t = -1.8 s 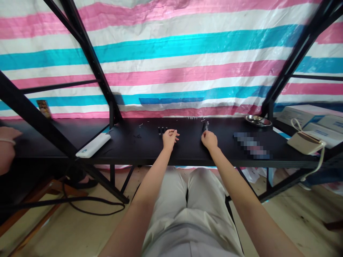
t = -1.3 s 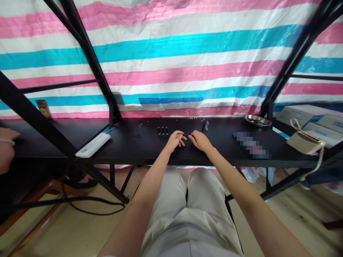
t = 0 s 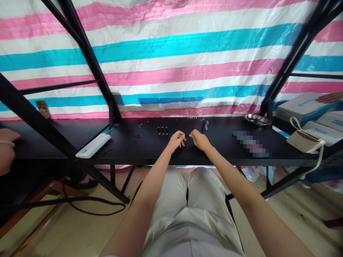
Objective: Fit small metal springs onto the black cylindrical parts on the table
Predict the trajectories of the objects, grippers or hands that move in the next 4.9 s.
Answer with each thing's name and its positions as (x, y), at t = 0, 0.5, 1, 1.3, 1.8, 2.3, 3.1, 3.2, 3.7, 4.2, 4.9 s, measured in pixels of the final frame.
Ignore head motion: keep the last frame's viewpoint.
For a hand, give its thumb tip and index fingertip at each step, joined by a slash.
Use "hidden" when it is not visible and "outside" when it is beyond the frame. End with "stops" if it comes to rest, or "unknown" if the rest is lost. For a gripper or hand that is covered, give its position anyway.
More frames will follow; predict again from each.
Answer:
black cylindrical part with metal tip: (186, 136) (185, 136) (186, 135) (187, 136) (186, 136) (185, 136) (185, 135) (185, 135) (188, 134) (187, 137) (205, 128)
right hand: (190, 135)/(190, 137) (189, 136)/(189, 136) (190, 136)/(190, 138) (190, 136)/(191, 138) (190, 136)/(190, 136) (188, 137)/(190, 139) (189, 137)/(189, 137) (189, 137)/(189, 137) (192, 135)/(191, 135) (189, 139)/(187, 139) (204, 129)/(204, 131)

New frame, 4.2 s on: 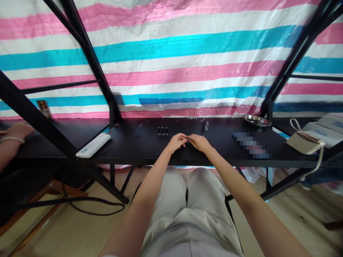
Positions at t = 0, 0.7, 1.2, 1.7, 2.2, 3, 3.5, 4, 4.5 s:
black cylindrical part with metal tip: (187, 137) (205, 129) stops
black cylindrical part with metal tip: (167, 131) (167, 131) (167, 131) (167, 131) (167, 131) (167, 131) (167, 131) (184, 135) (184, 136)
left hand: (187, 140)/(187, 138) (186, 140)/(185, 140) (186, 140)/(185, 140) (186, 140)/(186, 140) (184, 138)/(184, 138) (174, 132)/(163, 127) (176, 133)/(170, 126) (182, 133)/(184, 131) (185, 136)/(183, 136)
right hand: (189, 140)/(187, 139) (204, 130)/(204, 132) (203, 129)/(204, 130) (205, 131)/(207, 132) (205, 131)/(207, 132) (206, 134)/(209, 136) (198, 135)/(198, 136) (187, 133)/(184, 136) (185, 137)/(184, 138)

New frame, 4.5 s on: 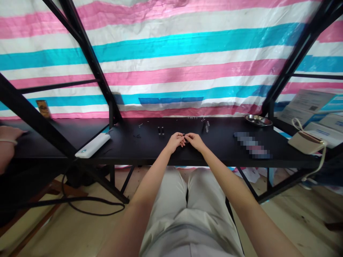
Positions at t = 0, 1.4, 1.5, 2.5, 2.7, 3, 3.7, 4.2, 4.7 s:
black cylindrical part with metal tip: (184, 136) (185, 135) (185, 135) (182, 134) (183, 134) (183, 134) (184, 136) (202, 131) (203, 130)
right hand: (185, 137)/(184, 138) (192, 131)/(190, 133) (193, 131)/(191, 133) (186, 136)/(186, 138) (185, 137)/(185, 139) (185, 138)/(185, 138) (185, 138)/(185, 138) (201, 131)/(203, 132) (202, 131)/(203, 132)

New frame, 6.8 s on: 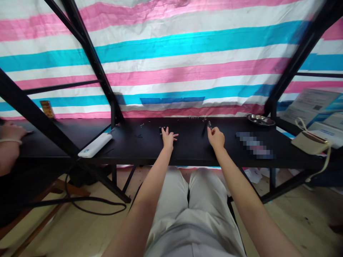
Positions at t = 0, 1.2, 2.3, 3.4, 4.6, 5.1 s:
black cylindrical part with metal tip: (165, 130) (187, 136) (188, 136) (191, 138) (196, 134) (204, 131)
left hand: (173, 133)/(162, 126) (184, 135)/(184, 134) (184, 135)/(184, 134) (187, 140)/(187, 138) (191, 138)/(194, 129) (188, 138)/(191, 129)
right hand: (209, 129)/(211, 133) (193, 138)/(191, 136) (193, 139)/(192, 137) (193, 139)/(191, 138) (197, 136)/(198, 137) (203, 134)/(203, 135)

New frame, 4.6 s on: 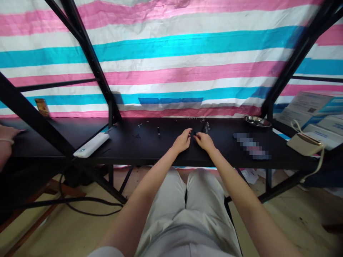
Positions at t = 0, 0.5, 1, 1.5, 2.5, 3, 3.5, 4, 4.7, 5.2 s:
black cylindrical part with metal tip: (195, 135) (202, 132) (205, 135) (207, 134) hidden hidden hidden (207, 133) stops
black cylindrical part with metal tip: (159, 131) (159, 131) (159, 131) (159, 131) (159, 131) (159, 131) (162, 129) (186, 134) (188, 138) (188, 138)
left hand: (189, 139)/(192, 130) (186, 139)/(189, 130) (185, 138)/(188, 129) (184, 138)/(187, 130) (167, 134)/(163, 128) (167, 134)/(163, 128) (169, 133)/(165, 126) (185, 138)/(188, 134) (187, 136)/(186, 136) (186, 135)/(185, 137)
right hand: (195, 137)/(196, 138) (201, 135)/(201, 136) (202, 136)/(205, 138) (204, 136)/(207, 138) (208, 129)/(211, 135) (207, 131)/(208, 136) (200, 134)/(201, 140) (191, 138)/(193, 137) (191, 139)/(192, 139) (190, 138)/(192, 139)

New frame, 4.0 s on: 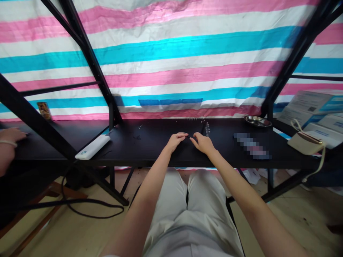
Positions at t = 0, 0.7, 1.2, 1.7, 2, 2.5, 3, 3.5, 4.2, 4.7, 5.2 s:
black cylindrical part with metal tip: (186, 135) (189, 139) (188, 139) (188, 139) (188, 138) (188, 137) (197, 132) (209, 137) (209, 140) (209, 140) hidden
left hand: (185, 138)/(188, 135) (188, 137)/(186, 136) (187, 135)/(185, 137) (186, 135)/(185, 137) (185, 135)/(184, 136) (188, 137)/(187, 136) (181, 132)/(179, 133) (197, 137)/(197, 136) (203, 141)/(198, 137) (200, 139)/(202, 132) (195, 133)/(196, 130)
right hand: (192, 139)/(193, 137) (191, 139)/(193, 140) (191, 139)/(193, 140) (191, 139)/(193, 139) (191, 139)/(193, 139) (192, 140)/(191, 138) (199, 137)/(199, 136) (209, 138)/(210, 139) (206, 139)/(211, 140) (206, 139)/(210, 140) (202, 140)/(202, 141)

